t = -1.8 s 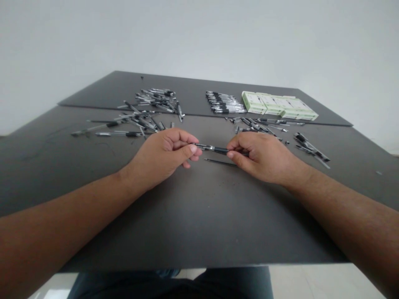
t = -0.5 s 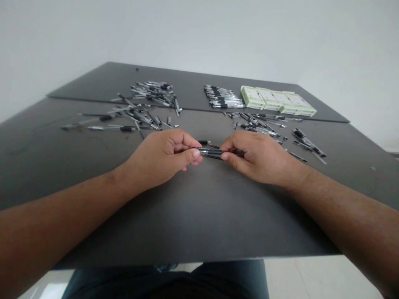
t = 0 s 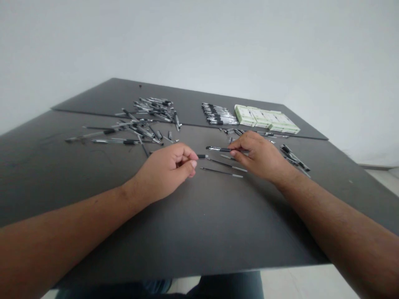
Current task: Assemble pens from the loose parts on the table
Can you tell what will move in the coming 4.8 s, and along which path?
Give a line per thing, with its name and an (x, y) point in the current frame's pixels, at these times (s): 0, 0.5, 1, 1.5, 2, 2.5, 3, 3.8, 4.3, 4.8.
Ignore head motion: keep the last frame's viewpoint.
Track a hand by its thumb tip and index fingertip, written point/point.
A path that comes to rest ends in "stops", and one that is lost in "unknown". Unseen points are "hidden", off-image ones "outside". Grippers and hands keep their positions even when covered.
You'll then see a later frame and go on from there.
clear pen with black grip: (228, 150) (227, 127) stops
clear pen barrel with black grip: hidden hidden hidden hidden hidden hidden (255, 148) (238, 144) (236, 157) (233, 158)
left hand: (196, 164)/(194, 162) (196, 169)/(198, 171) (197, 173)/(199, 176) (197, 173)/(200, 176) (197, 173)/(200, 176) (196, 172)/(197, 174) (196, 172)/(195, 173) stops
right hand: (233, 151)/(228, 152) (230, 126)/(228, 126) (227, 125)/(226, 126) (228, 125)/(227, 126) (243, 126)/(242, 127) (258, 139)/(254, 139) (253, 149)/(251, 150) (237, 148)/(234, 145) (235, 166)/(232, 163) (235, 163)/(227, 160)

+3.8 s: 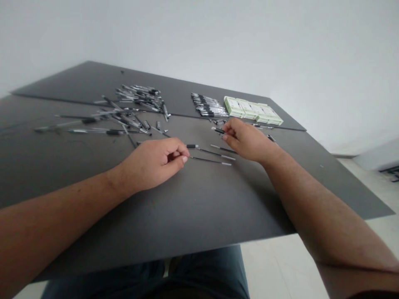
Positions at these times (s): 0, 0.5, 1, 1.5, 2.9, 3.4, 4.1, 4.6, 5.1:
clear pen barrel with black grip: (226, 134) (224, 147) (222, 148) (221, 149) (220, 142) (210, 154) (230, 132) stops
thin black ink refill: (216, 154) (216, 154) (216, 153) (216, 153) (214, 146) (203, 157) (193, 134) stops
left hand: (184, 159)/(183, 159) (183, 159)/(183, 159) (184, 160)/(183, 160) (183, 160)/(183, 160) (182, 154)/(182, 151) (185, 157)/(187, 156) (170, 134)/(167, 139) (167, 131)/(163, 136) (168, 132)/(164, 137)
right hand: (226, 137)/(223, 134) (223, 155)/(221, 152) (224, 152)/(216, 149) (221, 150)/(217, 150) (217, 145)/(216, 145) (206, 155)/(204, 155) (222, 134)/(223, 135) stops

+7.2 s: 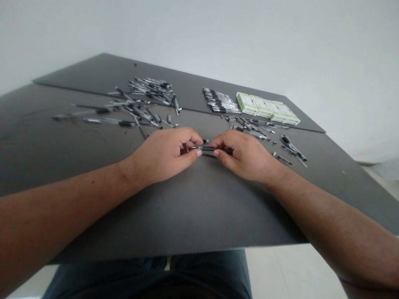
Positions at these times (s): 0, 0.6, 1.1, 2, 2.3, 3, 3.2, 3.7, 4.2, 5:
left hand: (197, 150)/(197, 148) (193, 152)/(194, 155) (161, 117)/(165, 117) (159, 120)/(159, 122) (167, 124)/(170, 121) (176, 133)/(179, 133) (175, 132)/(177, 132) (173, 132)/(177, 133) (170, 130)/(172, 132) (167, 132)/(171, 134)

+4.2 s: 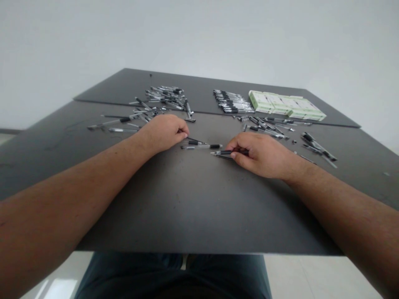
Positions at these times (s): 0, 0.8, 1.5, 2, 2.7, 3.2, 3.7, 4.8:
clear pen barrel with black grip: (234, 153) (234, 153) (234, 152) (235, 147) (235, 145) (237, 144) (235, 149) (233, 155)
small silver pen tip: hidden hidden hidden (192, 131) (193, 124) (202, 138) (208, 146) (212, 154)
left hand: (183, 134)/(185, 135) (181, 135)/(184, 137) (186, 130)/(194, 129) (186, 131)/(190, 133) (189, 128)/(188, 128) (201, 142)/(199, 142) (203, 147)/(203, 147) (205, 155)/(206, 154)

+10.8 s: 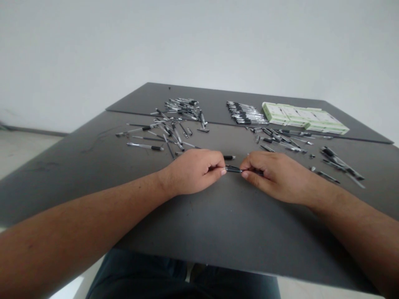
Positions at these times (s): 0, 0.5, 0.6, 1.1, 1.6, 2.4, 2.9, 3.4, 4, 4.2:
clear pen barrel with black grip: (244, 172) (251, 155) (253, 152) (254, 151) (251, 153) (251, 154) (250, 155) (246, 159) stops
small silver pen tip: (226, 169) (232, 148) (234, 145) (233, 143) (231, 147) (230, 148) (229, 150) (227, 156) stops
clear pen cap with black clip: hidden hidden hidden hidden (189, 138) (188, 135) (215, 147) (218, 154) stops
left hand: (221, 170)/(218, 174) (204, 142)/(204, 145) (194, 132)/(194, 134) (187, 135)/(189, 130) (194, 141)/(192, 135) (194, 138)/(195, 138) (205, 148)/(210, 154) (208, 154)/(213, 160) (212, 156)/(214, 155) (212, 156)/(214, 156)
right hand: (245, 172)/(241, 176) (251, 157)/(248, 158) (253, 154)/(251, 155) (253, 153)/(251, 155) (252, 155)/(249, 156) (251, 157)/(248, 157) (250, 157)/(247, 158) (247, 161)/(243, 163) (244, 162)/(239, 163) (245, 161)/(239, 163)

